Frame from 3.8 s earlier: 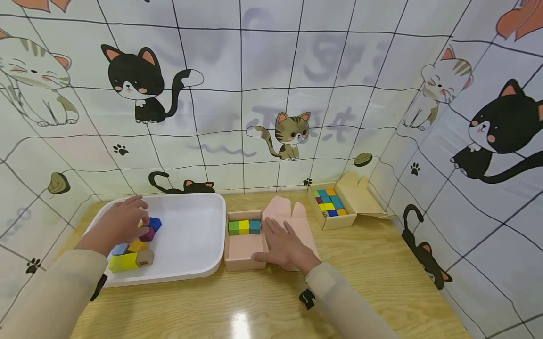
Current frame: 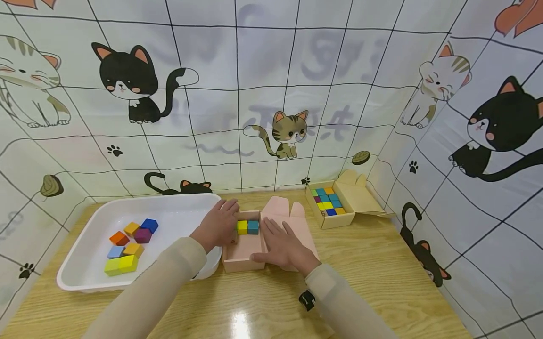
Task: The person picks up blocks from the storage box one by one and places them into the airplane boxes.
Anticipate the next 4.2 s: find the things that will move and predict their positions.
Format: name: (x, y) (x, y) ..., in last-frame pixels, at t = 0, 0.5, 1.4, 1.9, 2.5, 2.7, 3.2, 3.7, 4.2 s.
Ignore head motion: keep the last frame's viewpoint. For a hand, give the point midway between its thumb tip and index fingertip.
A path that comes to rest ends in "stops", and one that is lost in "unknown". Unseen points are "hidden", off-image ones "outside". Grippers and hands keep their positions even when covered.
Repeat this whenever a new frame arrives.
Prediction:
orange-yellow cube block: (134, 251) (134, 251) (134, 251) (134, 251) (137, 251) (136, 251) (137, 247) (161, 226) (220, 221)
left hand: (236, 229) (229, 224) (163, 235) (139, 250) (138, 249) (139, 250) (140, 248) (165, 228) (224, 222)

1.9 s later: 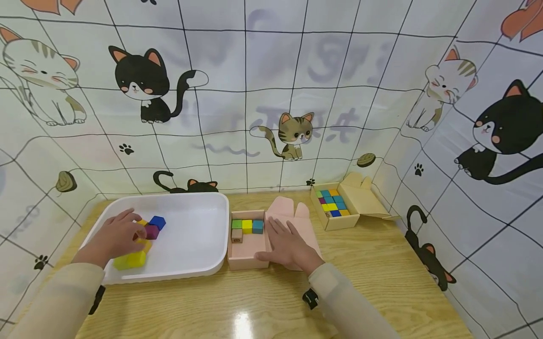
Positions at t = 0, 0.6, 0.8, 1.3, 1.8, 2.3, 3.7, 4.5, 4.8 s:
orange-yellow cube block: (147, 246) (146, 246) (145, 246) (146, 242) (170, 222) (227, 218) (250, 232) stops
left hand: (147, 245) (147, 245) (147, 246) (148, 244) (173, 225) (230, 220) (261, 227) (253, 230) (254, 227)

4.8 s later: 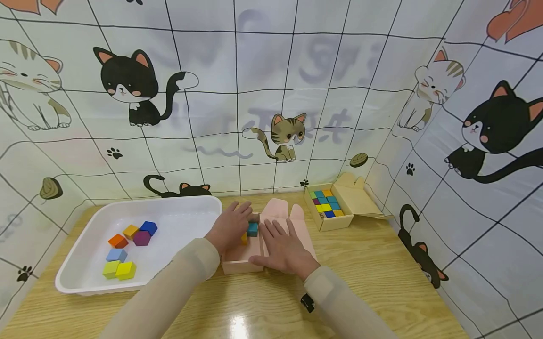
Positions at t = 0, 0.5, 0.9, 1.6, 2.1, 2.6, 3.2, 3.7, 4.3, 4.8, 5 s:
yellow cube block: (126, 270) (126, 270) (126, 270) (126, 270) (126, 270) (126, 270) (127, 269) (130, 261) (164, 233) (215, 220) (231, 221)
left hand: (248, 230) (240, 227) (203, 224) (138, 236) (123, 249) (125, 266) (131, 271) (134, 263) (168, 235) (219, 221) (236, 222)

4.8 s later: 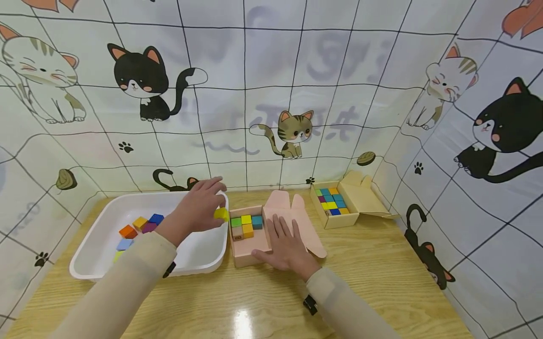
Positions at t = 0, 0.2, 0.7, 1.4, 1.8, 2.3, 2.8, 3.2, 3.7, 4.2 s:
yellow cube block: (221, 215) (237, 216) (256, 223) (262, 228) stops
left hand: (226, 216) (242, 217) (260, 224) (267, 224) (264, 220) (229, 215) (164, 225) (135, 247) (126, 262) (126, 261)

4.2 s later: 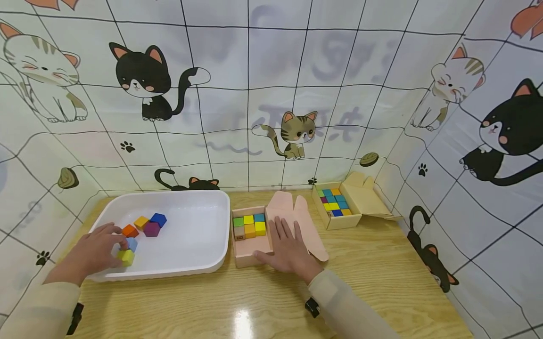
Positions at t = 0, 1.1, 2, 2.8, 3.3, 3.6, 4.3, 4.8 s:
lime green cube block: (126, 257) (163, 229) (240, 230) (241, 239) stops
left hand: (128, 261) (167, 234) (245, 231) (245, 240) (244, 238) (237, 224) (164, 217) (132, 240)

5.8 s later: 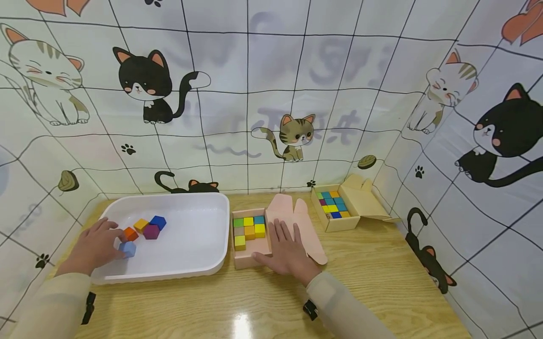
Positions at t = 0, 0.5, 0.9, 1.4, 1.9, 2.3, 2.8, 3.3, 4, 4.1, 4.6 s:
light blue cube block: (127, 250) (127, 251) (128, 248) (148, 233) (185, 226) (221, 222) (247, 230) (250, 239) stops
left hand: (129, 252) (128, 254) (128, 250) (149, 237) (187, 229) (224, 224) (250, 233) (253, 240) (253, 241) (254, 242) (252, 236)

